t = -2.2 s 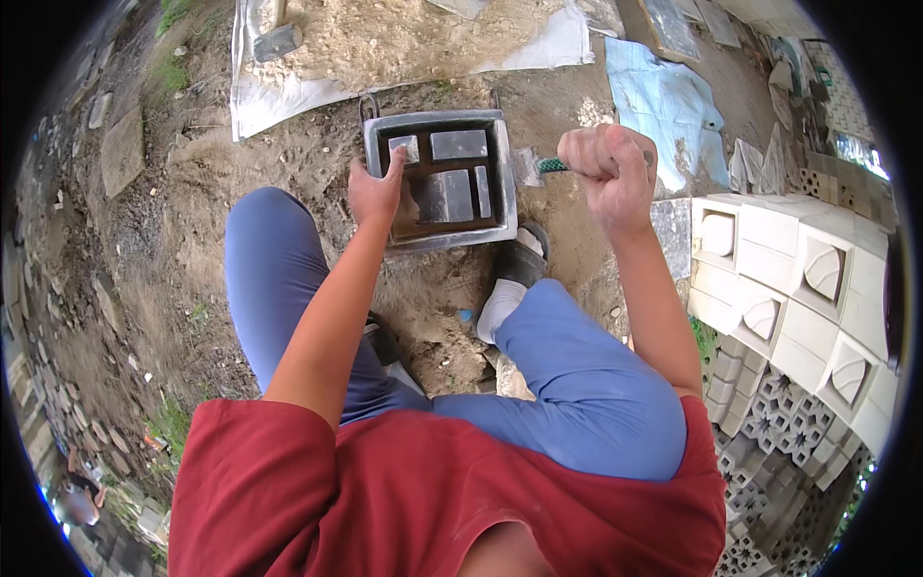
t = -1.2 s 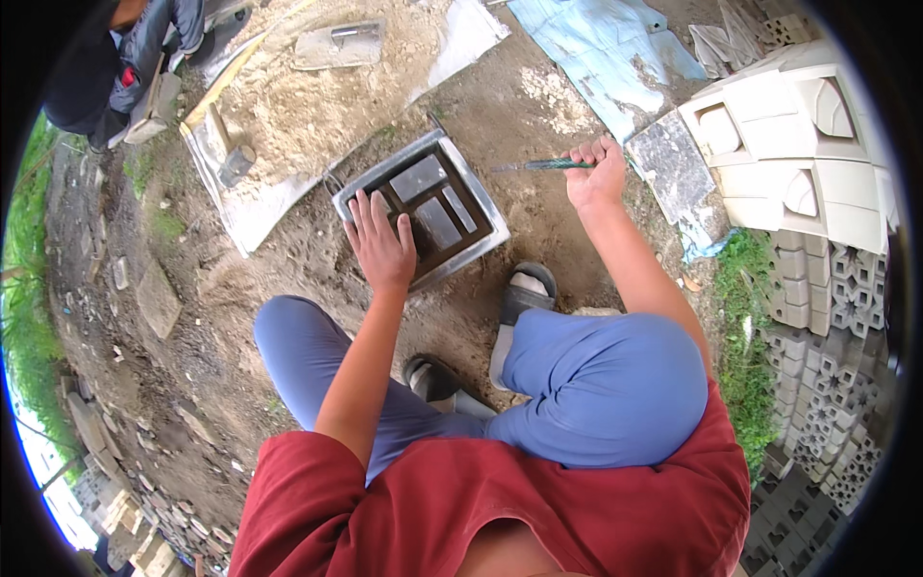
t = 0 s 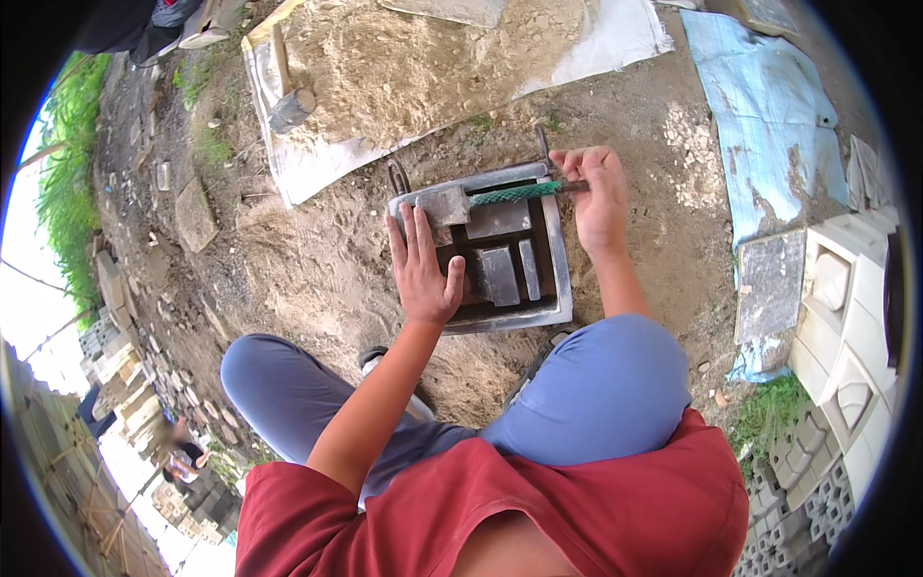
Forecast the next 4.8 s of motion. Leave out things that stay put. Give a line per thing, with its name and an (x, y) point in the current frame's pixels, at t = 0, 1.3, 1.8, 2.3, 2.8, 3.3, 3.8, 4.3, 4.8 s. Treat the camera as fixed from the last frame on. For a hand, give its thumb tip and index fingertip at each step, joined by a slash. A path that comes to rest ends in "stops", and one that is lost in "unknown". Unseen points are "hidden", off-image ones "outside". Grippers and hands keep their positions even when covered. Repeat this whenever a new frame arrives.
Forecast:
metal scraper with green-wrapped handle: (505, 195) (517, 250) stops
square reddish-brown tile: hidden (642, 439) (625, 432) (623, 429) (613, 433) (600, 442) (598, 457) (581, 447) (581, 447)
left hand: (463, 252)/(417, 208) (669, 410)/(668, 392) (612, 380)/(609, 354) (617, 397)/(635, 360) (598, 410)/(615, 375) (587, 412)/(620, 377) (597, 380)/(618, 356) (579, 375)/(601, 348) (555, 234)/(563, 185)
right hand: (591, 153)/(581, 163) (622, 445)/(615, 456) (601, 450)/(614, 461) (618, 448)/(621, 442) (608, 449)/(615, 444) (589, 455)/(606, 466) (615, 412)/(650, 417) (600, 414)/(635, 419) (639, 437)/(678, 421)

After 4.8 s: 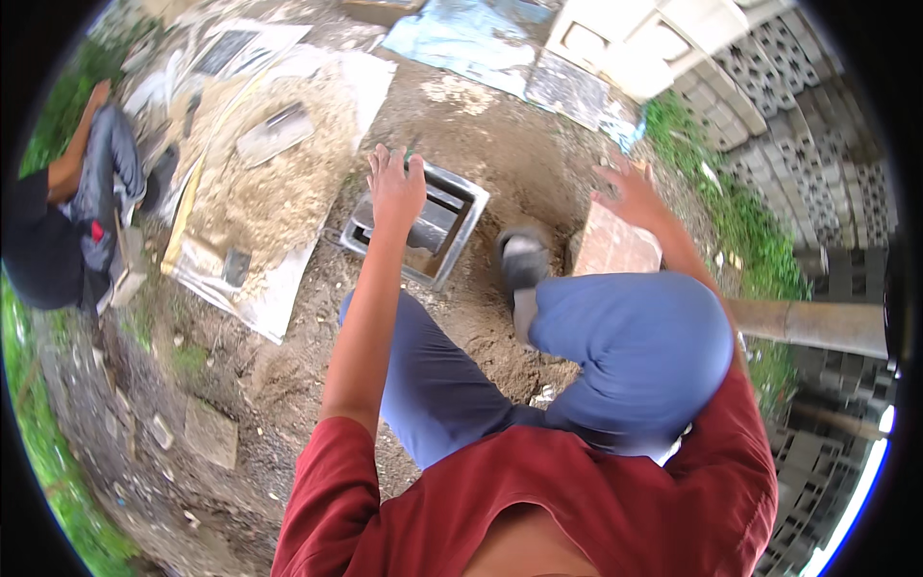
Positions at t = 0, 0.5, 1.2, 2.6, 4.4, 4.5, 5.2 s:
metal scraper with green-wrapped handle: (410, 166) (388, 178) (384, 187) (402, 143) (407, 155) stops
left hand: (416, 155)/(401, 147) (372, 197)/(363, 193) (370, 201)/(357, 199) (392, 243)/(363, 277) (398, 244)/(373, 277) stops
right hand: (594, 192)/(600, 165) (432, 155)/(416, 142) (404, 183)/(379, 173) (408, 118)/(404, 123) (381, 156)/(409, 156) stops

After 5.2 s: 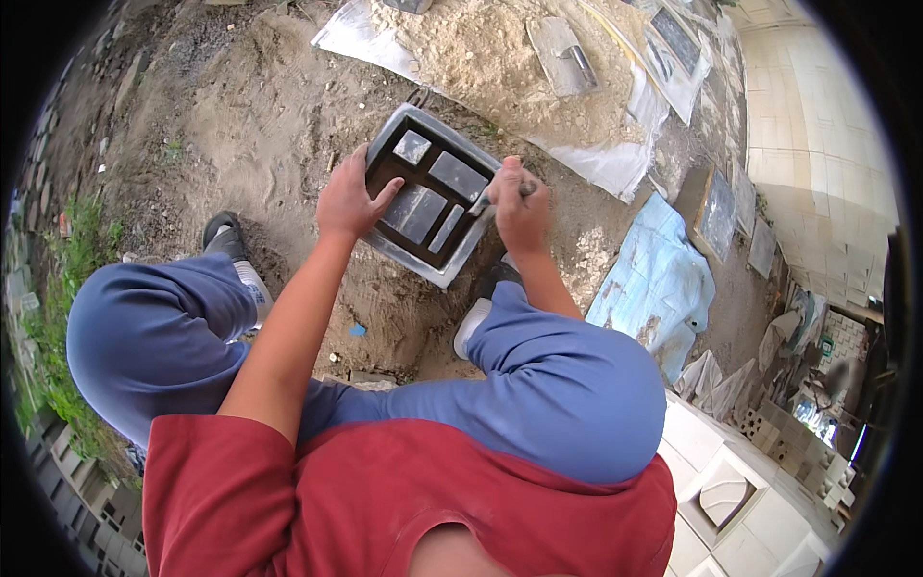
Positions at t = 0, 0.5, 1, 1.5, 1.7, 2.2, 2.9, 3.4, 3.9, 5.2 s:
metal scraper with green-wrapped handle: (499, 196) (495, 208) (484, 210) (505, 192) (504, 189) (499, 185) (502, 201) (496, 207) (484, 219) (450, 255)
right hand: (508, 167)/(503, 201) (499, 176)/(495, 210) (488, 175)/(488, 207) (511, 157)/(502, 189) (514, 156)/(505, 189) (507, 151)/(501, 185) (506, 166)/(498, 198) (494, 172)/(486, 207) (471, 212)/(474, 228) (435, 244)/(454, 256)

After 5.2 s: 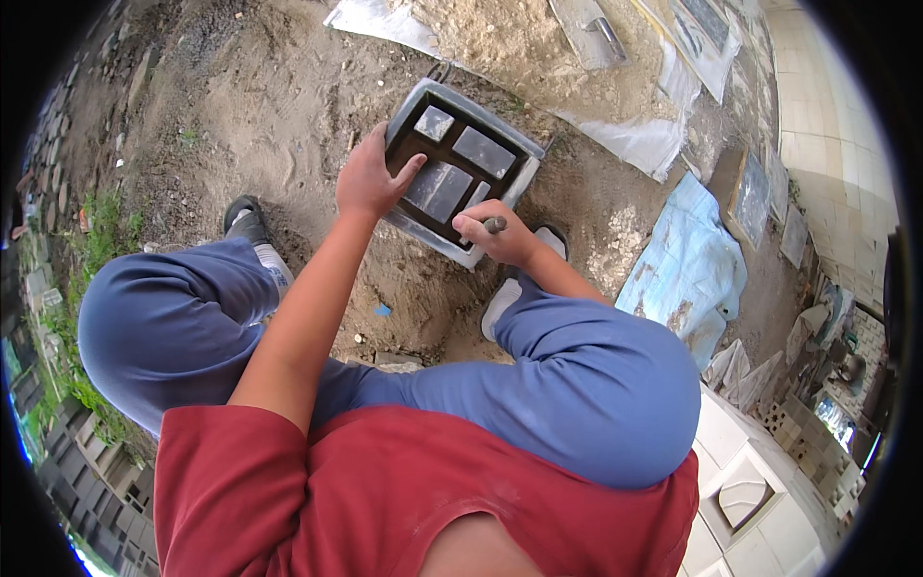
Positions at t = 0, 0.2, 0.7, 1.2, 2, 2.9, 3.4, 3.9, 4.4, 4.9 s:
metal scraper with green-wrapped handle: (477, 232) (487, 236) (545, 197) (499, 200) (477, 207) (473, 210) (472, 206) (469, 203) (491, 192) (498, 175)
left hand: (424, 155)/(387, 123) (427, 161)/(387, 127) (435, 168)/(388, 120) (455, 202)/(466, 154) (443, 213)/(471, 154) (423, 181)/(459, 154) (449, 173)/(418, 122) (454, 177)/(419, 118) stops
right hand: (461, 222)/(482, 234) (470, 227)/(487, 243) (568, 174)/(585, 211) (501, 176)/(535, 211) (476, 190)/(502, 216) (479, 165)/(478, 200) (507, 173)/(493, 208) (495, 159)/(478, 185) (515, 140)/(500, 166) (514, 136)/(500, 152)

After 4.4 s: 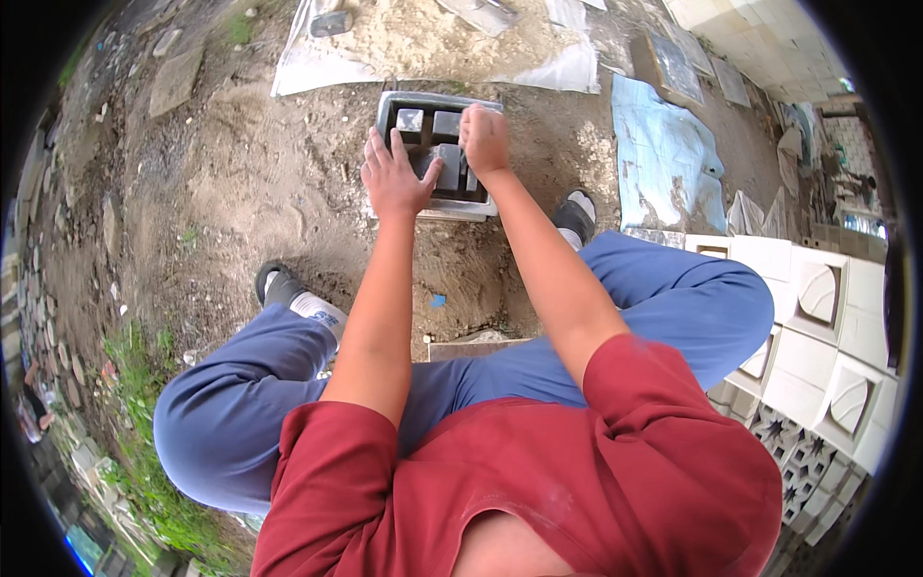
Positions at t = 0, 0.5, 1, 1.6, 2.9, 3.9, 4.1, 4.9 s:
metal scraper with green-wrapped handle: (472, 149) (470, 133) (466, 137) (464, 153) (464, 163) (469, 171) (459, 171) (468, 178)
left hand: (437, 161)/(389, 130) (436, 164)/(387, 133) (435, 163)/(386, 134) (434, 162)/(391, 135) (439, 163)/(387, 126) (401, 147)/(358, 152) (399, 149)/(359, 156) (404, 149)/(366, 160)
right hand: (468, 102)/(468, 127) (466, 98)/(462, 117) (444, 105)/(457, 135) (442, 122)/(452, 147) (451, 130)/(459, 157) (449, 140)/(461, 169) (440, 143)/(453, 167) (458, 155)/(473, 181)

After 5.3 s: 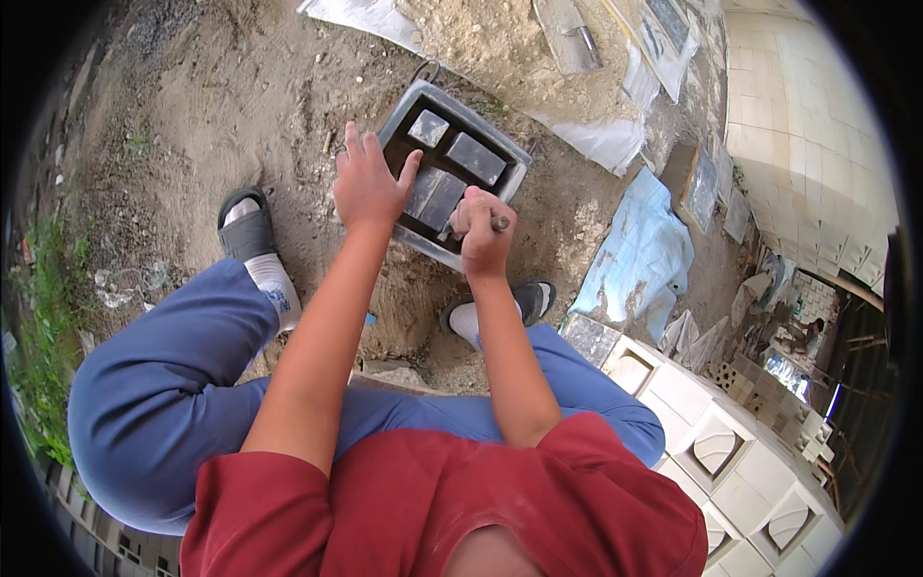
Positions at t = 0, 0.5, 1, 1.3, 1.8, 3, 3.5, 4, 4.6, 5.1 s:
metal scraper with green-wrapped handle: (464, 226) (474, 212) (490, 194) (488, 189) (490, 193) (465, 216) (470, 207) (471, 200) (466, 198) (474, 220)
right hand: (478, 190)/(478, 224) (490, 168)/(482, 200) (497, 159)/(489, 191) (488, 149)/(483, 182) (488, 155)/(481, 186) (471, 179)/(456, 201) (471, 173)/(460, 200) (479, 169)/(470, 196) (470, 164)/(457, 189) (479, 179)/(468, 212)

